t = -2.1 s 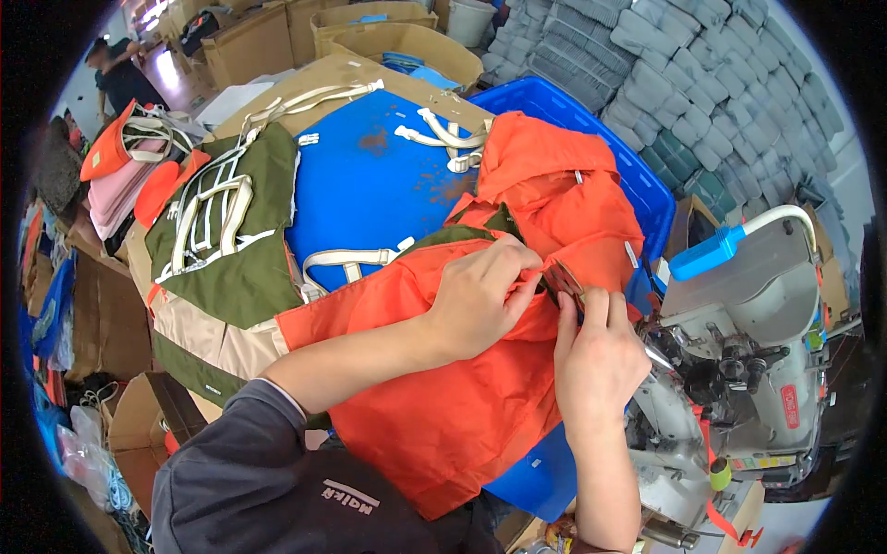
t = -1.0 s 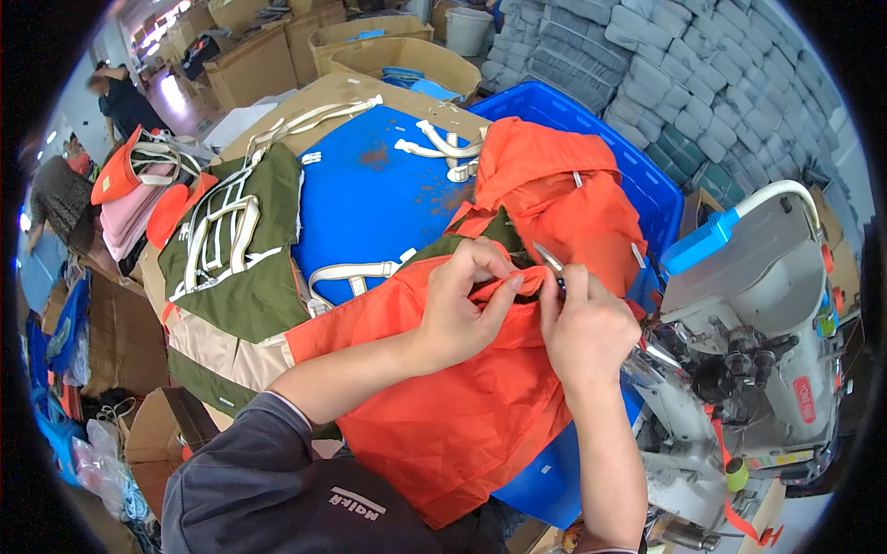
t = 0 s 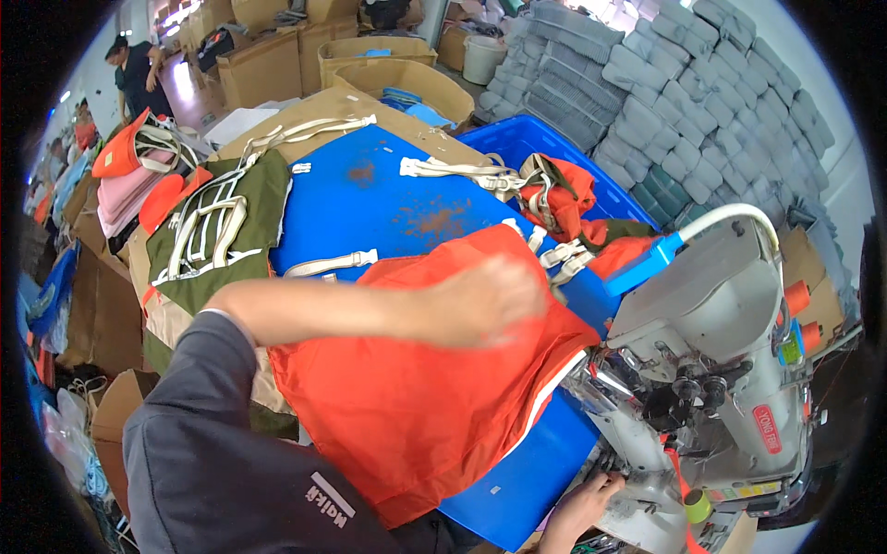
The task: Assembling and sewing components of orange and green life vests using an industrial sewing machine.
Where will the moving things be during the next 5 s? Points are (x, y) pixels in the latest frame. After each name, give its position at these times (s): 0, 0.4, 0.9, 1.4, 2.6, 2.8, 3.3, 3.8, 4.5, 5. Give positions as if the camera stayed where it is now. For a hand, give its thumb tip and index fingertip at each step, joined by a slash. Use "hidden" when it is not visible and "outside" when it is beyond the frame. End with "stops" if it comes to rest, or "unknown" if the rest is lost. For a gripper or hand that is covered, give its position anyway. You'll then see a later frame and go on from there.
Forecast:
orange and green vest panel with white zipper: (430, 381) (444, 328) (397, 443) (479, 435) (462, 437) (465, 461) (460, 442) (454, 458) (450, 472) (445, 481)
thread snips: (582, 479) (602, 476) stops
left hand: (510, 331)/(533, 308) (445, 488)/(455, 466) (548, 410)/(516, 384) (611, 372)/(574, 349) (553, 430)/(588, 384) (553, 430)/(589, 398) (538, 425)/(540, 395) (553, 455)/(576, 421) (554, 455)/(578, 430) (551, 453)/(572, 438)
right hand: (592, 487)/(604, 472) (546, 461)/(565, 449) (466, 353)/(458, 297) (551, 460)/(586, 442) (467, 501)/(485, 478) (560, 461)/(579, 460) (558, 444)/(576, 439) (559, 443)/(577, 441) (568, 454)/(583, 457) (569, 458)/(580, 464)

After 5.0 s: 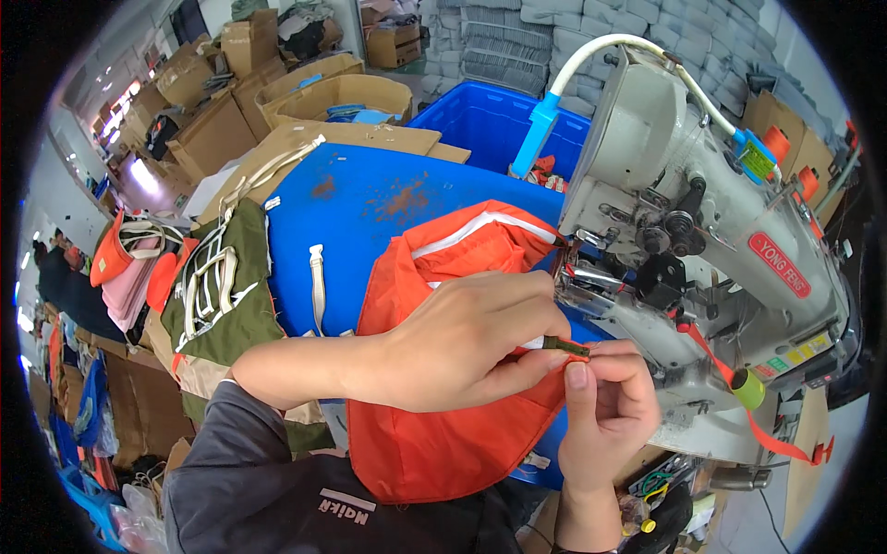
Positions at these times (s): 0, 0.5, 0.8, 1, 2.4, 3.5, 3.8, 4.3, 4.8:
orange and green vest panel with white zipper: (437, 415) (432, 418) (427, 425) (428, 422) (464, 349) (465, 348) (465, 347) (467, 344) (477, 350)
left hand: (540, 364)/(552, 339) (541, 371)/(552, 350) (543, 372)/(551, 353) (542, 372)/(548, 353) (561, 278)/(554, 287) (563, 271)/(558, 280) (563, 270)/(559, 278) (562, 262)/(567, 267) (555, 255)/(556, 259)
right hand: (565, 365)/(579, 369) (565, 374)/(585, 366) (561, 374)/(578, 371) (558, 368)/(574, 368) (584, 292)/(573, 292) (583, 286)/(573, 297) (584, 285)/(573, 298) (827, 349)/(844, 342) (682, 491)/(644, 488)

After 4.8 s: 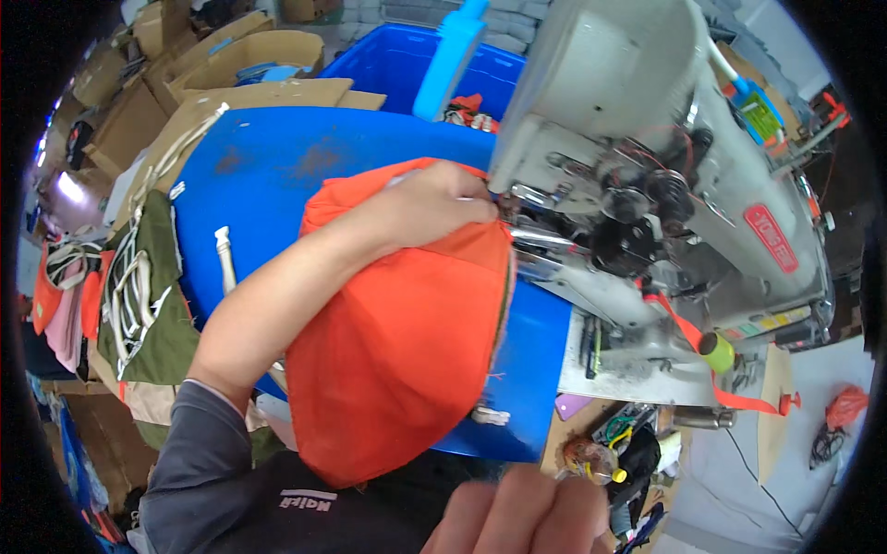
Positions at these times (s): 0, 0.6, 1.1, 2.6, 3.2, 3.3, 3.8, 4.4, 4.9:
orange and green vest panel with white zipper: (409, 325) (382, 292) (388, 353) (379, 253) (399, 273) (398, 279) (372, 300) (379, 316) (363, 294)
left hand: (488, 211)/(490, 214) (488, 340)/(495, 283) (460, 307)/(479, 280) (505, 283)/(505, 264) (366, 426)/(330, 322) (339, 430)/(311, 339) (177, 266)/(199, 266) (243, 389)/(213, 398) (476, 394)/(461, 307)
right hand: (660, 531)/outside outside (493, 297)/(487, 285) (506, 273)/(497, 257) (492, 372)/(545, 341) (471, 389)/(520, 355) (414, 396)/(444, 363) (503, 351)/(515, 330) (476, 349)/(501, 323)

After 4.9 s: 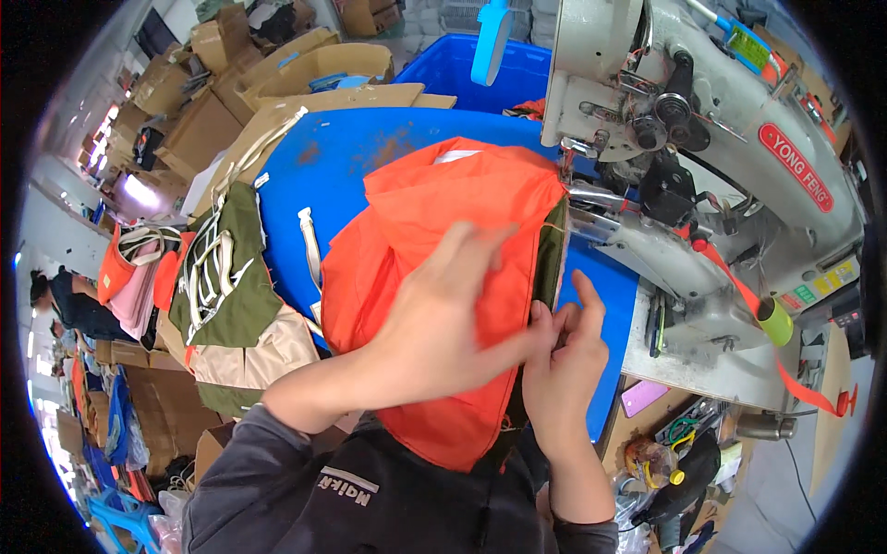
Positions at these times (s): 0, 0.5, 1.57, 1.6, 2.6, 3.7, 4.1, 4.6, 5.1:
orange and green vest panel with white zipper: (437, 256) (422, 254) (452, 240) (452, 240) (462, 225) (462, 265) (462, 255) (462, 248) (465, 241)
left hand: (536, 343)/(523, 255) (540, 230)/(526, 222) (523, 314)/(549, 253) (524, 317)/(549, 254) (496, 335)/(513, 292) (465, 430)/(516, 404) (473, 410)/(516, 383) (470, 386)/(517, 353) (513, 389)/(551, 359)
right hand: (540, 308)/(564, 283) (518, 295)/(512, 260) (545, 314)/(551, 267) (547, 315)/(552, 267) (559, 253)/(555, 220) (556, 238)/(553, 209) (563, 228)/(551, 210) (560, 249)/(550, 241) (570, 234)/(553, 222)

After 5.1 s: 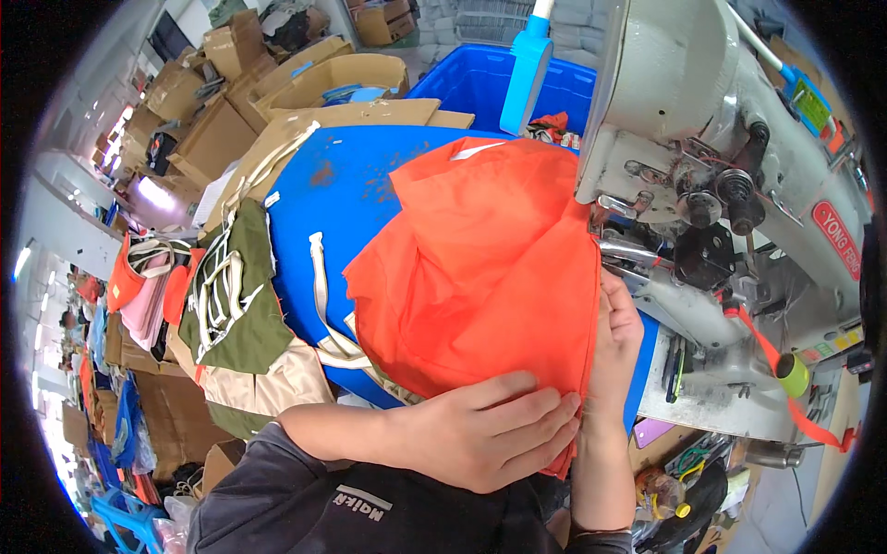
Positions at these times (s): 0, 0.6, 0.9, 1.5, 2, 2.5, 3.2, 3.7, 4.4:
orange and green vest panel with white zipper: (485, 284) (496, 259) (487, 277) (486, 276) (488, 268) (484, 262) (477, 255) (482, 242) (479, 227)
left hand: (528, 445)/(569, 419) (488, 334)/(513, 307) (522, 415)/(564, 364) (509, 406)/(553, 366) (511, 396)/(551, 358) (518, 396)/(560, 352) (533, 389)/(574, 344) (539, 355)/(578, 314) (549, 321)/(589, 276)
right hand: (596, 283)/(579, 267) (573, 325)/(584, 298) (573, 335)/(586, 303) (575, 349)/(570, 313) (559, 373)/(557, 352) (572, 361)/(568, 341) (561, 361)/(553, 345) (577, 336)/(563, 317) (580, 310)/(567, 291)

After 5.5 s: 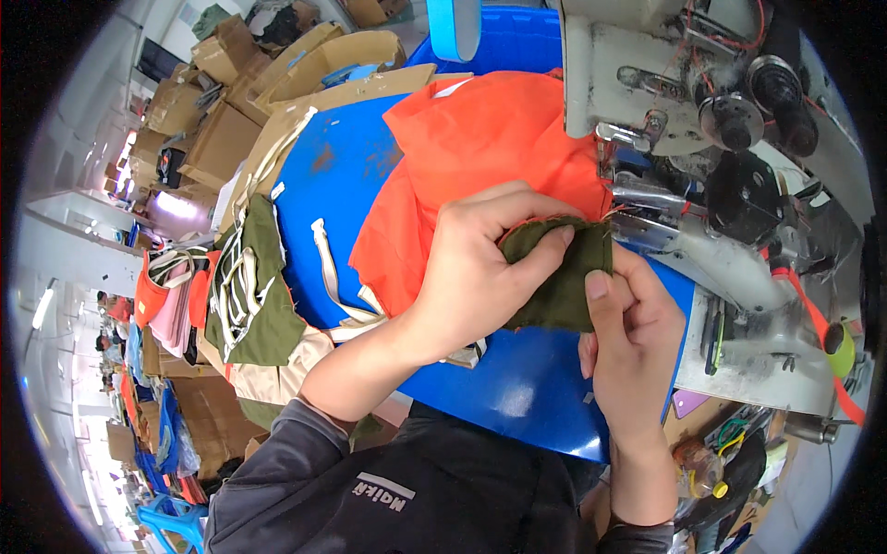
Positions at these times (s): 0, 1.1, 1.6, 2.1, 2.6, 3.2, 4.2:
left hand: (559, 236)/(563, 219) (573, 230)/(580, 228) (551, 293)/(598, 234) (562, 280)/(597, 218) (561, 262)/(599, 206) (581, 261)/(606, 226) (578, 291)/(587, 261)
right hand: (593, 273)/(583, 248) (602, 272)/(587, 248) (599, 285)/(591, 251) (611, 261)/(593, 237) (609, 249)/(593, 224) (614, 248)/(606, 235) (625, 234)/(612, 271)

